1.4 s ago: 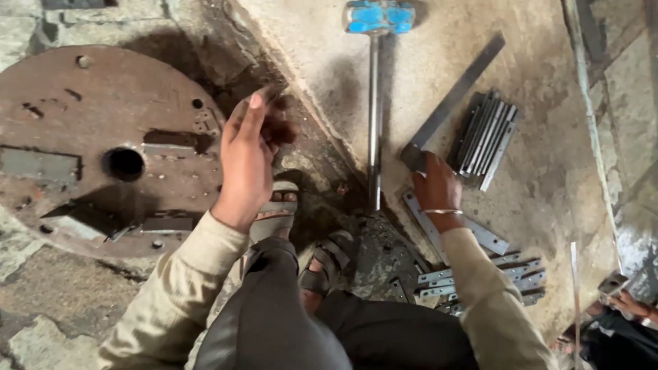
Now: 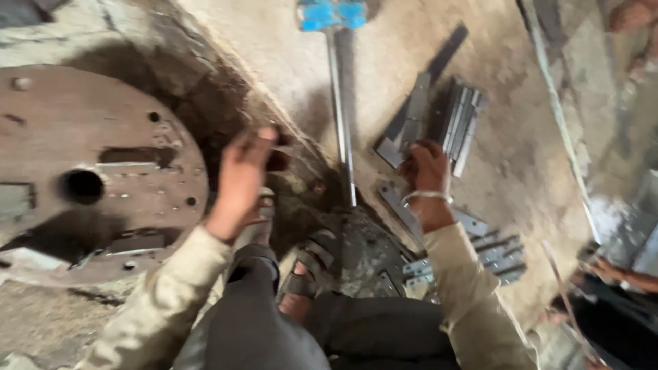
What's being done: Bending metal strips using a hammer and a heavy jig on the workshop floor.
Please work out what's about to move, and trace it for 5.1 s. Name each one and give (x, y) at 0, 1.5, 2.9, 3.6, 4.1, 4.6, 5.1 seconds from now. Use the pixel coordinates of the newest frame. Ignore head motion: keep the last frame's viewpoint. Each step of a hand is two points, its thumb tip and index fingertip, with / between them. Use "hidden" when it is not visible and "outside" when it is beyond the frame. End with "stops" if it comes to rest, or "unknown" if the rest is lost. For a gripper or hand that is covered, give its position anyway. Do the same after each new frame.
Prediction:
blue-headed sledge hammer: (337, 72) (347, 85) (346, 134) (363, 117) (338, 132) (348, 134) (346, 141)
flat metal strip with holes: (415, 115) (280, 109) (285, 114) (284, 117) (283, 119) (287, 117) (288, 117)
left hand: (268, 133)/(279, 137) (271, 128)/(294, 146) (272, 143)/(275, 154) (271, 144)/(267, 153) (270, 147)/(269, 157) (275, 147)/(268, 157) (275, 146)/(273, 164)
right hand: (414, 146)/(411, 140) (349, 137)/(360, 131) (350, 163)/(349, 179) (366, 157)/(360, 171) (342, 164)/(349, 173) (354, 167)/(351, 185) (354, 171)/(352, 189)

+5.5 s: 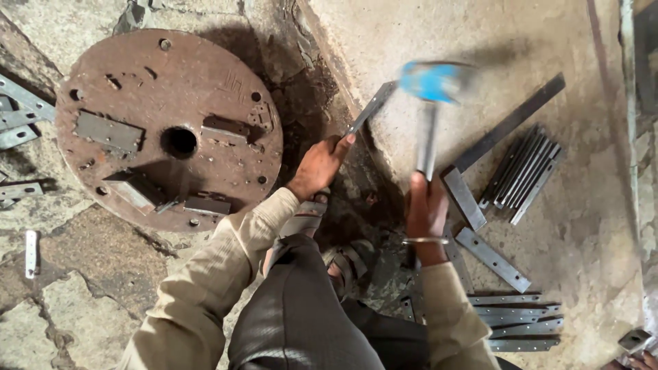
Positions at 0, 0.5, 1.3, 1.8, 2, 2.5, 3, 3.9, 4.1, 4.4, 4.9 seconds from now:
blue-headed sledge hammer: (427, 137) (425, 134) (431, 142) (434, 153) (435, 155) (464, 154) (455, 142) (455, 143) (426, 138) (423, 144) (456, 113)
flat metal strip with holes: (369, 111) (367, 110) (368, 113) (378, 79) (420, 63) (375, 118) (375, 126) (371, 108) (371, 111) (369, 111) (377, 121)
left hand: (350, 137)/(340, 151) (349, 134)/(341, 150) (324, 146)/(338, 122) (395, 89)/(389, 78) (413, 99)/(410, 98) (356, 130)/(350, 150) (354, 136)/(347, 156) (331, 148)/(345, 115) (330, 147)/(344, 118) (329, 144)/(345, 114) (361, 125)/(383, 142)
right hand: (426, 174)/(419, 184) (418, 170)/(411, 188) (434, 175)/(429, 192) (426, 179)/(415, 197) (427, 178)/(410, 199) (448, 196)/(428, 206) (437, 184)/(421, 198) (443, 182)/(432, 195) (421, 177)/(416, 193) (421, 180)/(418, 198) (439, 146)/(448, 159)

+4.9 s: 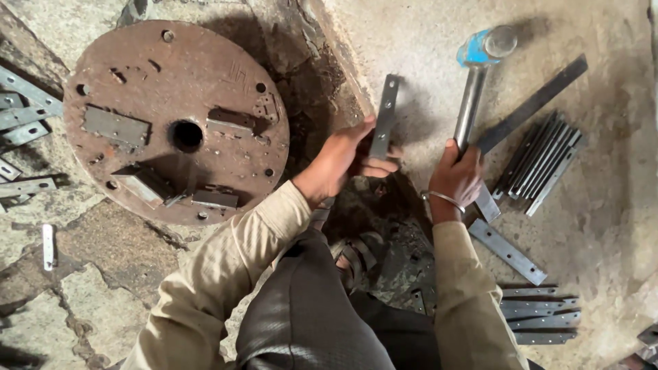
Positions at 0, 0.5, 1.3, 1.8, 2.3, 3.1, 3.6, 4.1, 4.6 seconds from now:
blue-headed sledge hammer: (468, 108) (435, 109) (439, 104) (439, 104) (438, 104) (437, 105) (503, 153) (510, 134) (434, 118)
flat metal strip with holes: (386, 116) (395, 105) (397, 95) (391, 93) (394, 92) (372, 108) (372, 96) (375, 100) (375, 112)
left hand: (369, 120)/(391, 137) (386, 112)/(396, 122) (387, 107)/(407, 118) (382, 102)/(406, 127) (387, 103)/(410, 130) (365, 115)/(389, 148) (355, 112)/(348, 134) (355, 120)/(349, 138) (356, 134)/(361, 146)
right hand: (450, 141)/(459, 156) (428, 142)/(446, 138) (433, 141)/(445, 151) (430, 141)/(440, 147) (430, 141)/(441, 147) (424, 139)/(441, 147) (455, 187)/(444, 181) (468, 176)/(444, 178) (420, 158)/(422, 172)

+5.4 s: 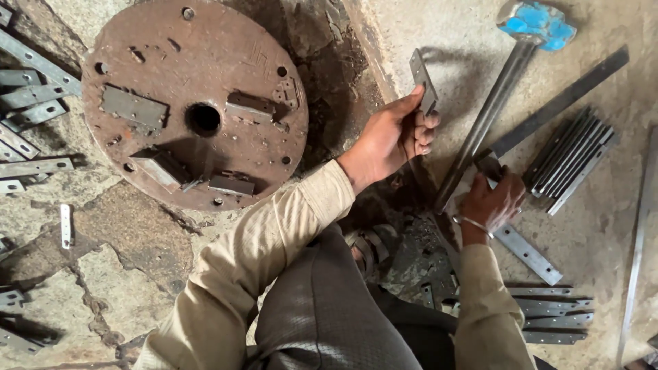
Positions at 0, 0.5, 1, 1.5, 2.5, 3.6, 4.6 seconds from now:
steel try square: (540, 115) (553, 122) outside outside outside outside outside
flat metal strip with holes: (424, 84) (406, 111) (521, 174) (644, 277) outside (656, 281) outside
left hand: (415, 90)/(421, 108) (400, 115)/(414, 117) (503, 197)/(516, 184) (622, 308)/(621, 281) (637, 300)/(629, 272) (623, 306)/(622, 275) outside
right hand: (480, 175)/(509, 169) (485, 182)/(507, 172) (500, 285)/(543, 269) outside (498, 357)/(537, 361) (482, 345)/(519, 348) (498, 358)/(544, 365)

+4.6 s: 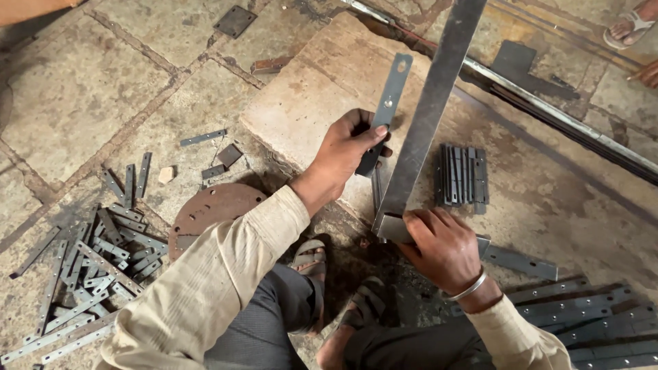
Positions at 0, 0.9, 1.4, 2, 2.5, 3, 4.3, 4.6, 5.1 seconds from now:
blue-headed sledge hammer: (376, 185) (376, 185) (376, 185) (376, 185) (376, 185) (376, 185) (376, 185) (361, 123) (388, 126)
steel try square: (422, 128) (413, 135) (414, 125) (441, 168) (451, 148) (402, 146) stops
flat metal strip with holes: (386, 113) (397, 112) (390, 112) (232, 109) hidden hidden hidden hidden hidden
flat metal strip with holes: hidden hidden hidden hidden hidden hidden (358, 141) (325, 149) (323, 153)
left hand: (384, 126)/(381, 128) (399, 132)/(392, 131) (390, 134)/(383, 134) (229, 116)/(229, 128) unknown
right hand: (399, 241)/(406, 215) (397, 244)/(402, 220) (393, 246)/(396, 219) (431, 220)/(446, 206) (437, 190)/(454, 182) (459, 158)/(463, 152) (366, 168)/(363, 157) (355, 155)/(362, 146) (379, 166)/(390, 158)

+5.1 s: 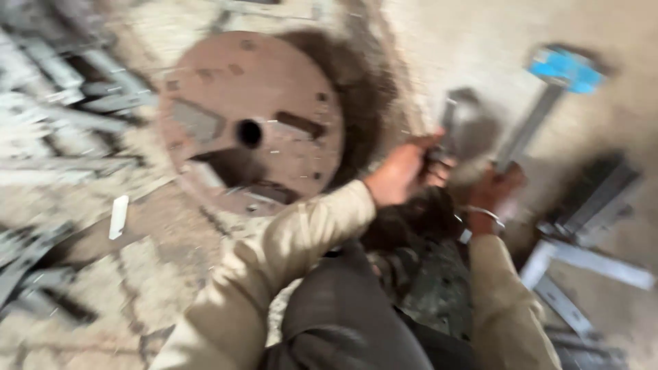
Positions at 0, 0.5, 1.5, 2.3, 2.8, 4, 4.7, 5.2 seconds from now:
blue-headed sledge hammer: (532, 121) (514, 140) (478, 179) (516, 183) (477, 170) (533, 171) (505, 162) (506, 160)
flat metal strip with holes: (445, 134) (429, 113) (432, 121) (430, 117) (430, 121) (432, 124) (453, 126) (465, 113)
left hand: (434, 135)/(449, 144) (408, 138)/(410, 126) (412, 145)/(406, 156) (411, 142)/(400, 154) (406, 153)/(400, 167) (408, 156)/(395, 168) (443, 140)/(448, 151) (456, 120)/(468, 140)
right hand: (474, 164)/(493, 161) (452, 128)/(450, 133) (457, 203)/(452, 212) (475, 208)/(464, 210) (472, 203)/(457, 219) (500, 210)/(478, 223) (490, 187)/(481, 200) (492, 183)/(484, 196)

